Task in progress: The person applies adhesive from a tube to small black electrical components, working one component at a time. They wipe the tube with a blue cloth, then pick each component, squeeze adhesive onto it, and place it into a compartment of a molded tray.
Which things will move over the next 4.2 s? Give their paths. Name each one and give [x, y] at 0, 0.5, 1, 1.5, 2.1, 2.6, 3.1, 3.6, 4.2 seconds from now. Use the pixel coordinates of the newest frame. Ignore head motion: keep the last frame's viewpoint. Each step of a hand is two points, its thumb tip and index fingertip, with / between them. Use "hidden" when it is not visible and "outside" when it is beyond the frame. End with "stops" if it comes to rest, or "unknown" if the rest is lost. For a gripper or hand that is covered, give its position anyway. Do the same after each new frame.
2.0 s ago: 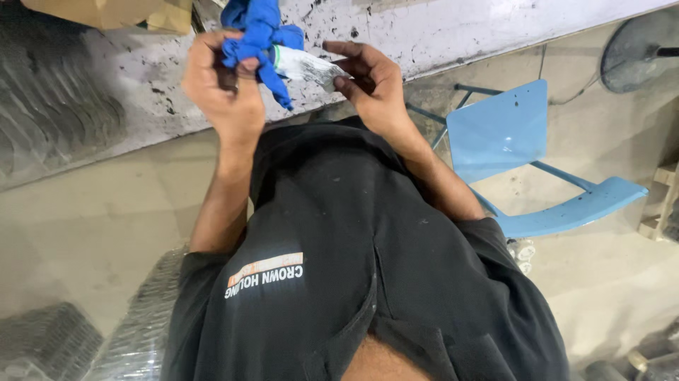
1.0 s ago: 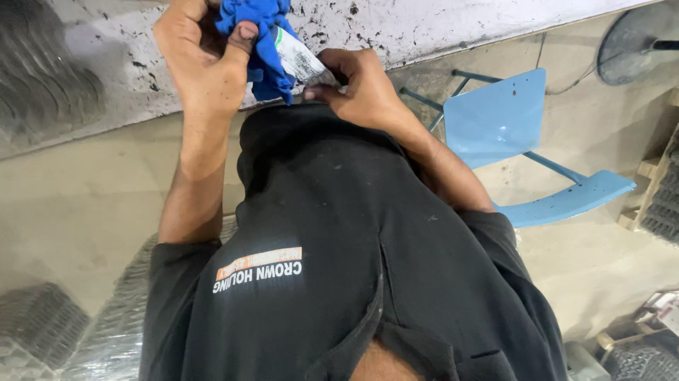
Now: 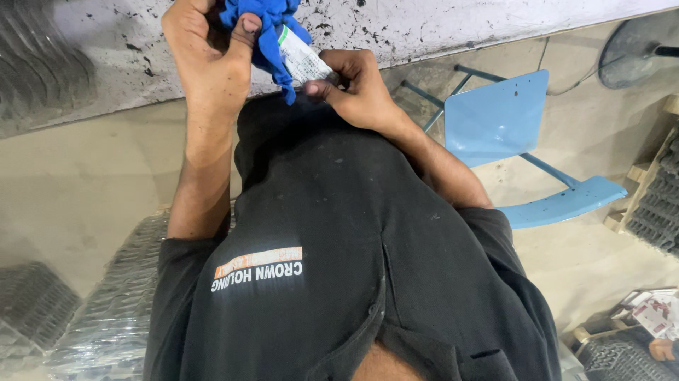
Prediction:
blue cloth: [267, 30] [269, 39] [284, 49] [284, 50] [292, 51] [294, 34] [290, 32] [285, 26] [294, 10]
white and blue adhesive tube: [301, 58] [303, 64] [315, 74] [315, 72] [320, 74] [319, 82] [321, 78] [322, 77] [328, 74]
left hand: [259, 9]/[245, 8] [261, 12]/[249, 14] [277, 31]/[259, 32] [273, 30]/[256, 30] [283, 36]/[264, 32] [282, 39]/[272, 30] [280, 33]/[271, 24] [277, 29]/[267, 17] [289, 15]/[276, 4]
right hand: [305, 86]/[313, 88] [316, 81]/[320, 92] [314, 96]/[316, 96] [320, 86]/[313, 96] [315, 95]/[318, 97] [329, 82]/[335, 100] [317, 102]/[318, 105] [327, 101]/[319, 98] [348, 107]/[330, 107]

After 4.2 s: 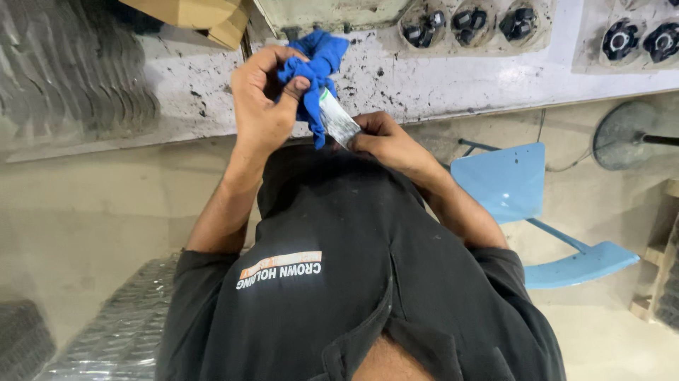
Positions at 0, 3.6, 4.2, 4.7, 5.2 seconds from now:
blue cloth: [315, 69] hidden [344, 104] [346, 107] [357, 103]
white and blue adhesive tube: [336, 116] [382, 105] [387, 107] stops
right hand: [351, 145]/[336, 146] [384, 153]/[392, 149] [404, 149]/[432, 145] [416, 157]/[450, 133] [403, 141]/[425, 120]

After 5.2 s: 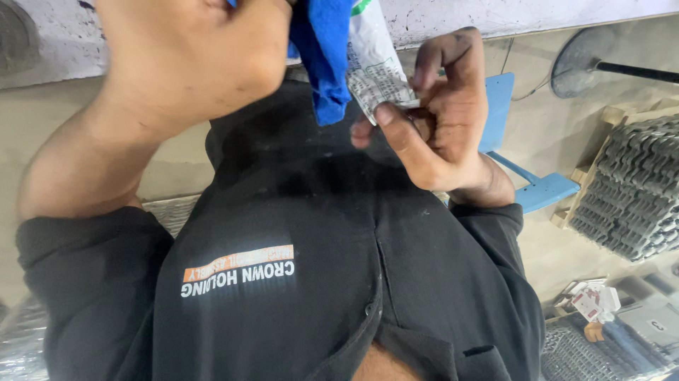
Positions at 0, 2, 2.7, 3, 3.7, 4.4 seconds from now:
blue cloth: [323, 48] [300, 50] [280, 11] [256, 3] [268, 31] outside
white and blue adhesive tube: [372, 55] [361, 69] [356, 42] [320, 33] [312, 15] [306, 20]
left hand: [240, 8]/[241, 31] [258, 4]/[266, 0] [285, 22]/outside [257, 23]/[233, 11] outside outside
right hand: [389, 106]/[420, 77] [346, 133]/[359, 119] [387, 63]/[376, 38] [333, 52]/[348, 15] [315, 30]/[332, 5] [325, 28]/[308, 2]

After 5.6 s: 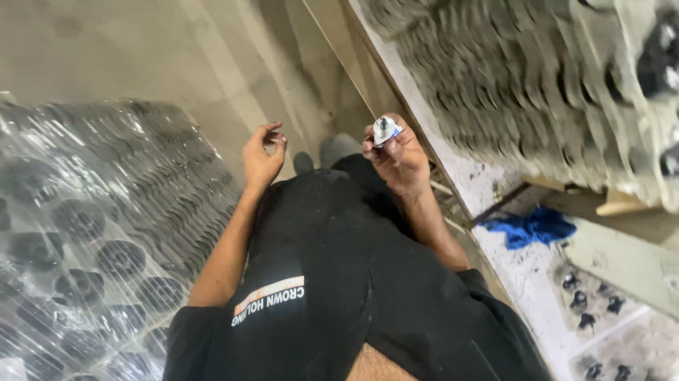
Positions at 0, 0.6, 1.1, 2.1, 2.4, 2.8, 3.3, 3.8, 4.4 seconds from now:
white and blue adhesive tube: [385, 130] outside outside outside outside outside outside outside outside
left hand: [282, 138]/[278, 124] outside outside unknown
right hand: [393, 142]/[384, 121] outside outside outside outside outside outside outside outside

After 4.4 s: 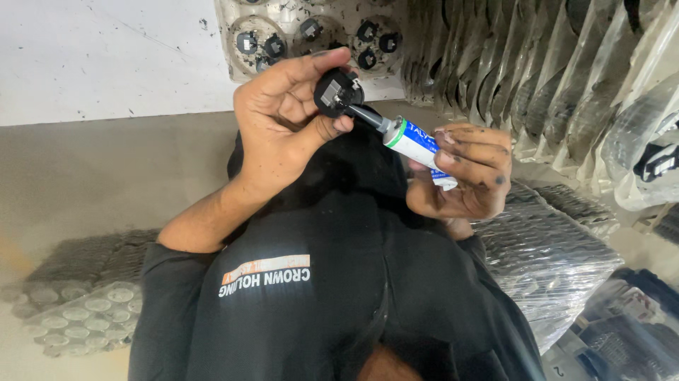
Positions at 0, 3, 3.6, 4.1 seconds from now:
white and blue adhesive tube: [416, 145] [400, 113] [442, 141] [421, 155]
round black electrical component: hidden hidden [353, 85] [345, 98]
left hand: [349, 119]/[337, 64] outside [358, 98]/[349, 53] [350, 115]/[341, 72]
right hand: [415, 148]/[446, 155] [405, 128]/[431, 112] [440, 158]/[479, 164] [419, 167]/[454, 185]

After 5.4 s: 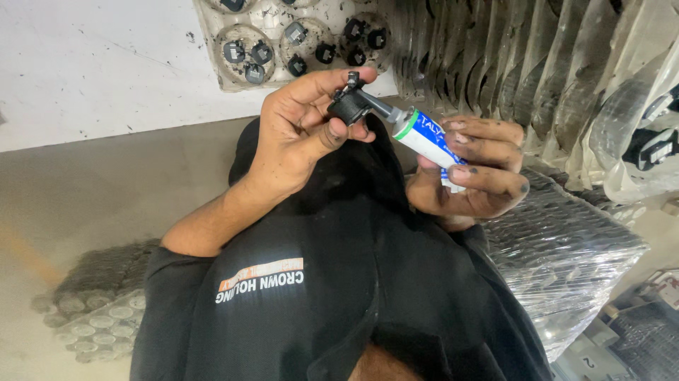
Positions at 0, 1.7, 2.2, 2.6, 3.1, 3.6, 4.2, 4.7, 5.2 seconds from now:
white and blue adhesive tube: [424, 140] [435, 153] [414, 133] [403, 123] [412, 101] [393, 140] [377, 149] [364, 146] [377, 136]
round black electrical component: hidden hidden hidden hidden [303, 35] [303, 82] [297, 88] [295, 84] [305, 101]
right hand: [426, 148]/[464, 166] [436, 171]/[472, 179] [407, 147]/[447, 158] [401, 133]/[436, 140] [403, 110]/[448, 116] [389, 148]/[428, 168] [368, 164]/[403, 181] [359, 157]/[391, 178] [374, 149]/[411, 166]

